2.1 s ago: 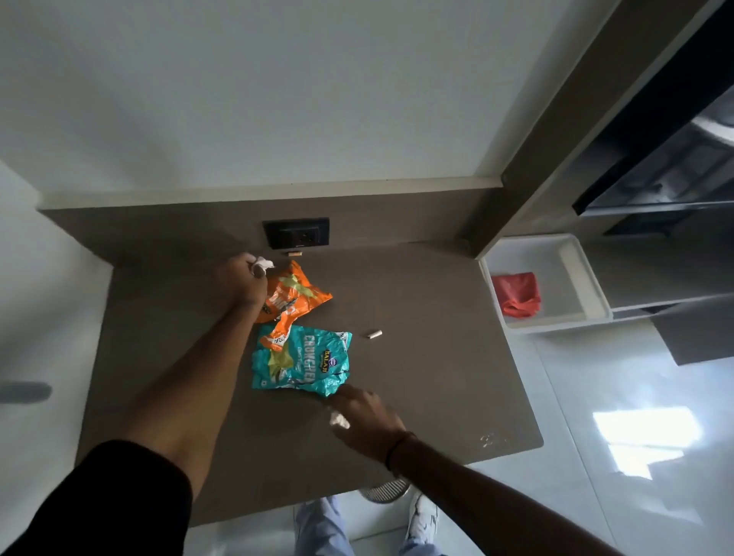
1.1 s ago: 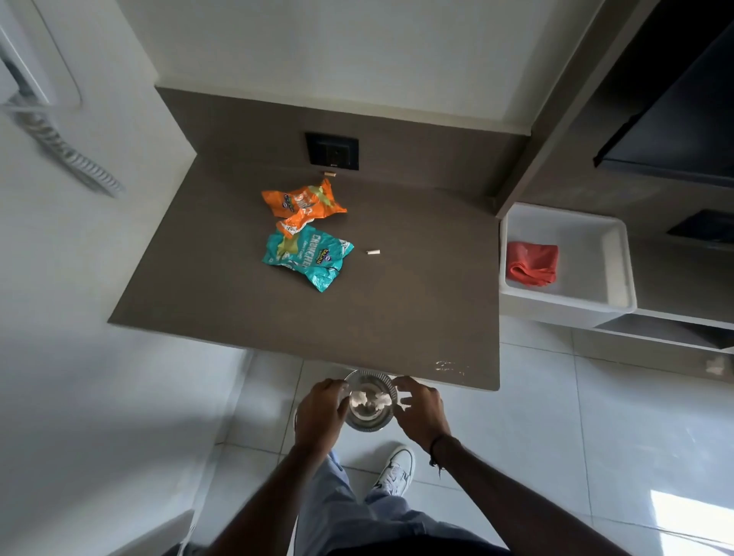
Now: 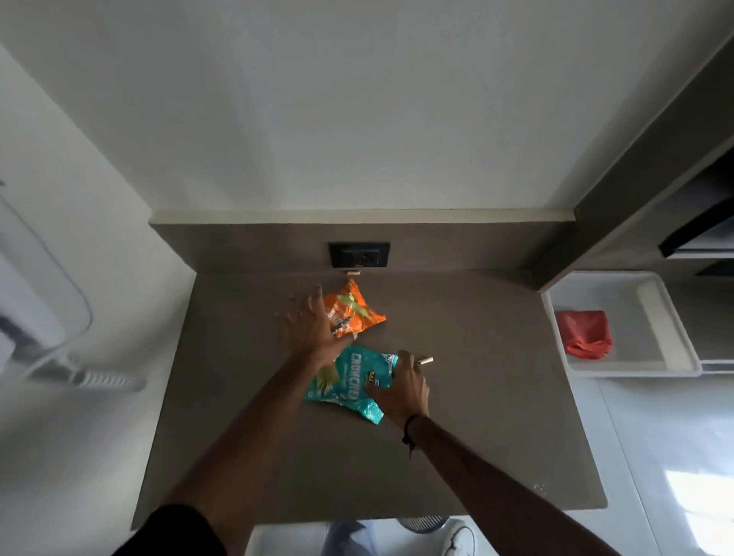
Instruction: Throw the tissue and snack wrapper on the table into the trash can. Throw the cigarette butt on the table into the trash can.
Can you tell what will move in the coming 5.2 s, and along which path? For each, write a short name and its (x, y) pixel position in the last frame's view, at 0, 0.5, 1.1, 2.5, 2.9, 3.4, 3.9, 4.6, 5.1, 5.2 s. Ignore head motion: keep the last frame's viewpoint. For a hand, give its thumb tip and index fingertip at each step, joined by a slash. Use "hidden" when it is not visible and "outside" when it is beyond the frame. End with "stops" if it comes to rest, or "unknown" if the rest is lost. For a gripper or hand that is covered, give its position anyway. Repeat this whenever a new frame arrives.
orange snack wrapper: (349, 312) (369, 362) (471, 524) hidden hidden hidden hidden hidden hidden hidden
teal snack wrapper: (353, 381) (368, 399) (467, 535) (422, 497) (423, 498) (431, 504) (447, 526) stops
left hand: (352, 336)/(315, 291) (346, 384)/(344, 363) (395, 475)/(374, 424) (396, 454)/(366, 421) (399, 456)/(367, 421) (399, 457)/(367, 421) (398, 457)/(367, 421) (374, 352)/(367, 339) (359, 291)/(364, 274) (357, 291)/(363, 273)
right hand: (369, 384)/(395, 363) (396, 372)/(394, 364) (516, 528)/(513, 504) (466, 528)/(457, 508) (462, 545)/(457, 513) outside/(457, 518) outside/(480, 546) (438, 387)/(429, 366) (432, 365)/(426, 351) (431, 364)/(425, 351)

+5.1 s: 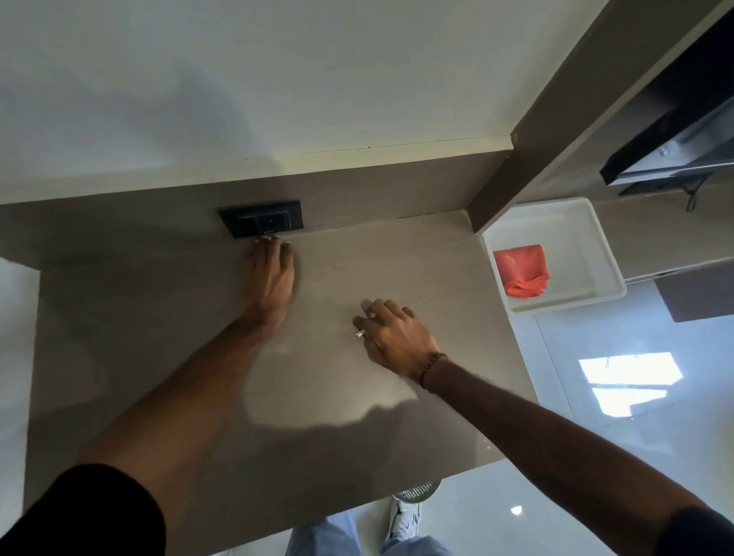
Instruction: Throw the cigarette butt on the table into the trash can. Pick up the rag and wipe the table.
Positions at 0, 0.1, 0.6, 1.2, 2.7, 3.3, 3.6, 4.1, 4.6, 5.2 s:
white cigarette butt: (360, 332) (359, 333) (376, 349) (462, 506) hidden hidden hidden hidden hidden hidden
red rag: (522, 271) (522, 271) (522, 271) (522, 271) (522, 271) (526, 270) (530, 286) (484, 363) (476, 363) (476, 363)
left hand: (273, 264)/(278, 242) (271, 264)/(276, 240) (254, 296)/(265, 284) (441, 539)/(443, 535) (491, 380)/(469, 329) (531, 281)/(518, 245) (529, 277)/(531, 261) (479, 361)/(475, 345) (488, 472)/(491, 469) (406, 519)/(392, 509)
right hand: (371, 338)/(363, 322) (370, 336)/(362, 323) (380, 355)/(377, 349) (464, 513)/(461, 503) (543, 373)/(570, 326) (542, 269)/(547, 248) (545, 285)/(544, 280) (521, 357)/(518, 350) (546, 459)/(548, 468) (461, 495)/(461, 484)

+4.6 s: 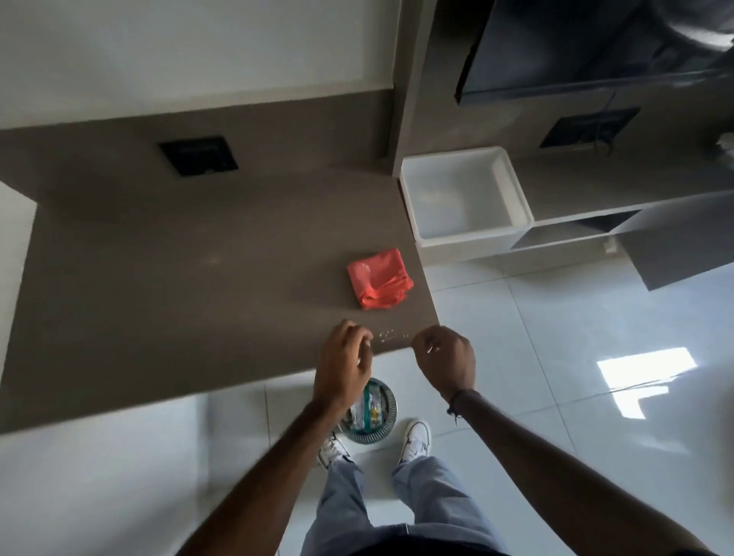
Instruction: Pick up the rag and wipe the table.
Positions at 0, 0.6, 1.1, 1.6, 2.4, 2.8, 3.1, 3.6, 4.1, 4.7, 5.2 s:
red rag: (380, 279) (380, 279) (380, 279) (380, 279) (373, 277) (399, 297) (402, 329) (357, 397) (388, 317) (373, 314) (373, 314)
round metal trash can: (367, 410) (367, 410) (365, 413) (340, 452) (332, 428) (343, 419) (343, 420) (337, 431) (332, 427) (341, 426) (341, 434)
left hand: (363, 344)/(367, 342) (348, 447)/(339, 441) (349, 438)/(342, 436) (315, 489)/(311, 486) (296, 452)/(299, 462) (303, 449)/(304, 449) (304, 456)/(307, 454) (298, 447)/(294, 456) (295, 445)/(292, 456) (302, 452)/(305, 446) (313, 458)/(314, 458)
right hand: (421, 339)/(422, 347) (401, 428)/(405, 422) (392, 423)/(392, 427) (380, 463)/(382, 465) (380, 304)/(364, 266) (416, 310)/(392, 285) (414, 351)/(394, 323) (371, 404)/(357, 384) (393, 330)/(385, 320) (384, 413)/(384, 401) (371, 420)/(361, 406)

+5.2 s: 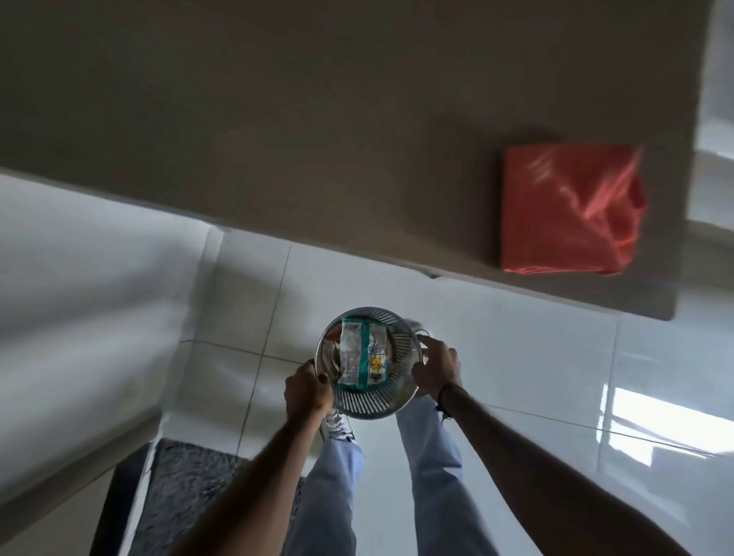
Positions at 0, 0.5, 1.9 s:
red rag: (570, 209) hidden outside
round metal trash can: (368, 362) (361, 352) (571, 343)
left hand: (322, 374)/(322, 372) (328, 378)/(330, 371) outside
right hand: (418, 366)/(409, 340) (396, 346)/(390, 330) outside

